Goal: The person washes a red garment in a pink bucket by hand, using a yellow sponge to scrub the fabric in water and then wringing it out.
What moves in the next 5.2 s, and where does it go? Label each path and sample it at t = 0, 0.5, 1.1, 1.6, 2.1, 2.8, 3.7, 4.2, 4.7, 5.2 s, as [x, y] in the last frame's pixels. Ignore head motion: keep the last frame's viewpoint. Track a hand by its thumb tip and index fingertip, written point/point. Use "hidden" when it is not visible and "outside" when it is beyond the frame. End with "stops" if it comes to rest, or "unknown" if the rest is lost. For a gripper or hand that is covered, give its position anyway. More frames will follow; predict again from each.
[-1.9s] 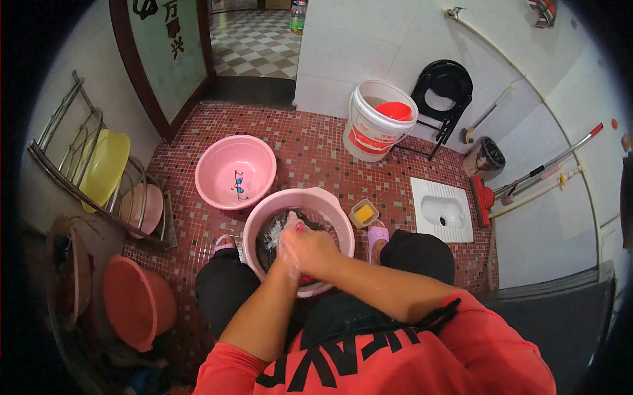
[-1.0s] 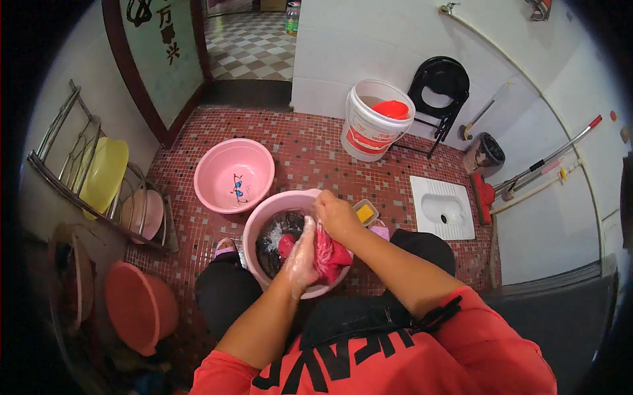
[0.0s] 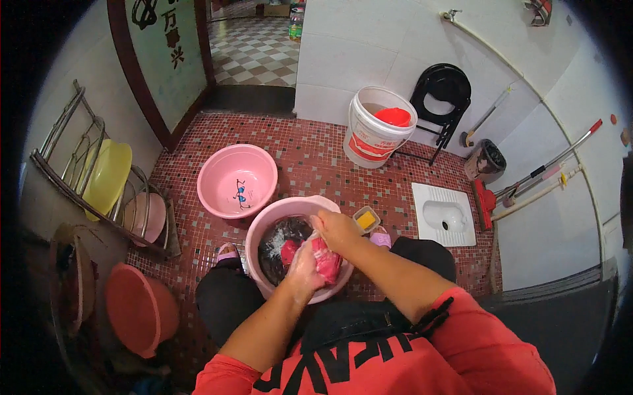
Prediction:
red garment: [320, 259] [307, 272] [317, 256] [317, 251] [314, 257] [296, 259] [328, 258] [317, 245] [309, 255] [308, 250]
left hand: [320, 230]/[333, 227] [305, 231]/[317, 233] [308, 227]/[319, 225] [295, 225]/[300, 214] [309, 226]/[321, 226] [322, 242]/[322, 234] [317, 230]/[325, 232] [307, 225]/[316, 221] [290, 220]/[304, 220] [302, 240]/[296, 239]
right hand: [308, 221]/[315, 221] [287, 255]/[297, 253] [309, 222]/[319, 220] [332, 234]/[329, 229] [314, 232]/[318, 225] [302, 238]/[308, 233] [315, 226]/[318, 221] [333, 204]/[333, 206] [314, 227]/[315, 225] [284, 251]/[291, 245]

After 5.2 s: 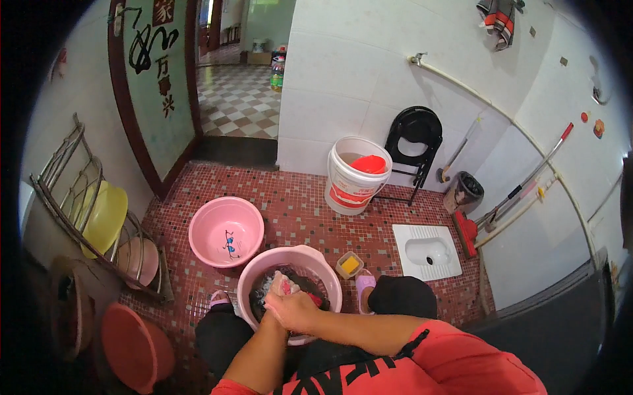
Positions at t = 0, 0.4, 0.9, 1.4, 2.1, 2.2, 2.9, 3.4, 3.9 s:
red garment: [299, 294] [301, 295] [311, 304] [308, 300] [303, 299] [311, 306] [303, 316] [310, 305] [293, 290]
left hand: [293, 285]/[288, 285] [311, 284]/[315, 281] [314, 280]/[322, 285] [323, 288]/[311, 283] [287, 274]/[297, 271] [301, 275]/[311, 274] [296, 277]/[307, 274] [301, 276]/[316, 277] [270, 263]/[272, 254]
right hand: [277, 295]/[283, 289] [271, 296]/[274, 290] [315, 244]/[315, 248] [317, 236]/[317, 240] [279, 285]/[285, 284] [292, 267]/[297, 267] [279, 281]/[284, 276] [296, 258]/[299, 254] [305, 291]/[302, 289]

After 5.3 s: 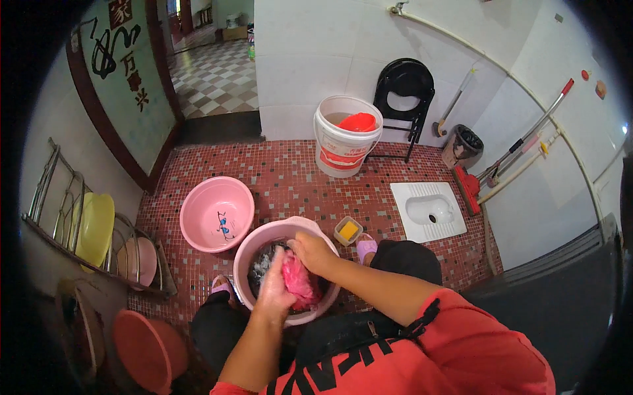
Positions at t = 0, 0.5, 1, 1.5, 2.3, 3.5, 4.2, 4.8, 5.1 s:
red garment: [300, 280] [281, 272] [277, 274] [298, 258] [296, 283] [291, 283] [297, 271] [293, 262] [293, 260]
left hand: [273, 248]/[293, 246] [255, 246]/[252, 232] [241, 245]/[240, 234] [277, 271]/[270, 255] [280, 256]/[291, 253] [272, 257]/[282, 254] [276, 249]/[288, 247] [274, 253]/[283, 255] [262, 237]/[282, 236]
right hand: [288, 245]/[294, 247] [294, 251]/[304, 253] [317, 272]/[311, 262] [313, 232]/[301, 226] [277, 255]/[284, 254] [273, 257]/[280, 256] [288, 231]/[294, 236] [275, 266]/[277, 263] [292, 222]/[295, 224]

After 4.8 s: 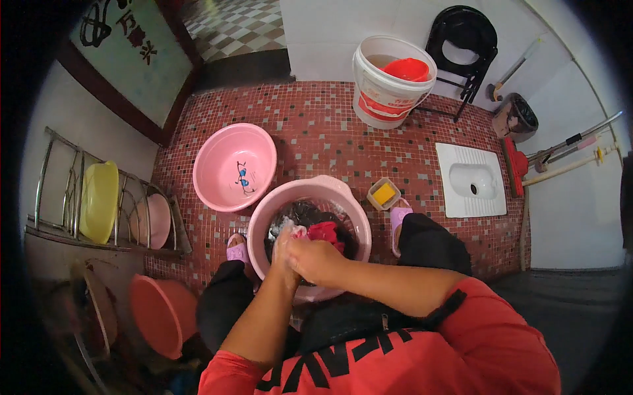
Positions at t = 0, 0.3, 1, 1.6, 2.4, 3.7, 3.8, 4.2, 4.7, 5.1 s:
red garment: [318, 237] [318, 237] [302, 233] [319, 224] [320, 255] [318, 259] [331, 251] [334, 262] [279, 252] [277, 246]
left hand: [297, 223]/[307, 226] [282, 209]/[308, 206] [250, 212]/[256, 202] [278, 214]/[299, 201] [313, 229]/[324, 229] [311, 237]/[323, 233] [316, 234]/[324, 233] [329, 252]/[336, 245] [238, 253]/[244, 241] [229, 237]/[233, 224]
right hand: [296, 243]/[299, 239] [321, 192]/[325, 193] [332, 237]/[331, 224] [339, 196]/[333, 186] [306, 222]/[314, 224] [309, 212]/[317, 213] [311, 211]/[316, 212] [315, 226]/[313, 224] [328, 252]/[324, 245] [330, 230]/[322, 222]

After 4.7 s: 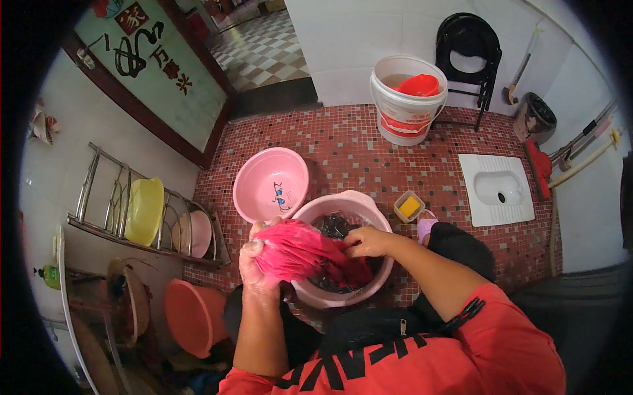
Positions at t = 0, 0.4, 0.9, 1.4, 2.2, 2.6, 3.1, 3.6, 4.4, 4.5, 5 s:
red garment: [302, 253] [301, 249] [335, 233] [331, 256] [352, 253] [356, 273] [334, 266] [349, 271] [340, 267] [341, 266] [350, 278]
left hand: [263, 246]/[269, 238] [258, 238]/[263, 229] [290, 235]/[296, 231] [323, 239]/[332, 240] [317, 254]/[325, 253] [327, 261]/[334, 261] [328, 254]/[343, 256] [326, 258]/[334, 258] [334, 253]/[344, 256] [332, 248]/[341, 249] [328, 262]/[336, 263]
right hand: [349, 258]/[346, 252] [349, 236]/[343, 229] [353, 201]/[346, 198] [320, 244]/[334, 233] [353, 235]/[362, 220] [360, 253]/[362, 251] [322, 271]/[329, 259] [346, 263]/[338, 258] [329, 271]/[331, 257] [337, 259]/[342, 246] [358, 266]/[352, 261]

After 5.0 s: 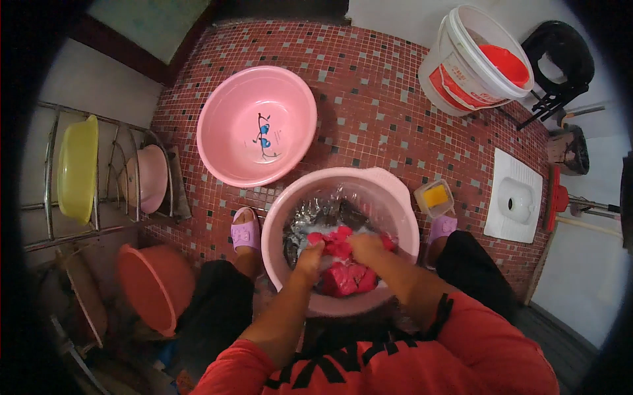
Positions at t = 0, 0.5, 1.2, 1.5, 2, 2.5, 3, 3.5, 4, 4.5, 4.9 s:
red garment: [343, 263] [337, 264] [346, 249] [355, 263] [368, 243] [344, 255] [343, 263] [340, 261] [341, 261] [348, 237] [347, 257]
left hand: [320, 238]/[328, 239] [309, 232]/[321, 233] [330, 245]/[331, 244] [340, 263]/[333, 258] [339, 258]/[333, 242] [304, 223]/[327, 220] [328, 235]/[345, 237] [321, 244]/[327, 242] [319, 235]/[339, 243] [331, 223]/[341, 215] [321, 257]/[322, 254]
right hand: [354, 248]/[348, 239] [311, 288]/[306, 272] [356, 231]/[353, 216] [366, 240]/[368, 234] [370, 244]/[362, 233] [350, 280]/[341, 248] [335, 248]/[344, 234] [354, 254]/[346, 242] [308, 286]/[310, 271] [344, 216]/[351, 204] [353, 249]/[346, 233]

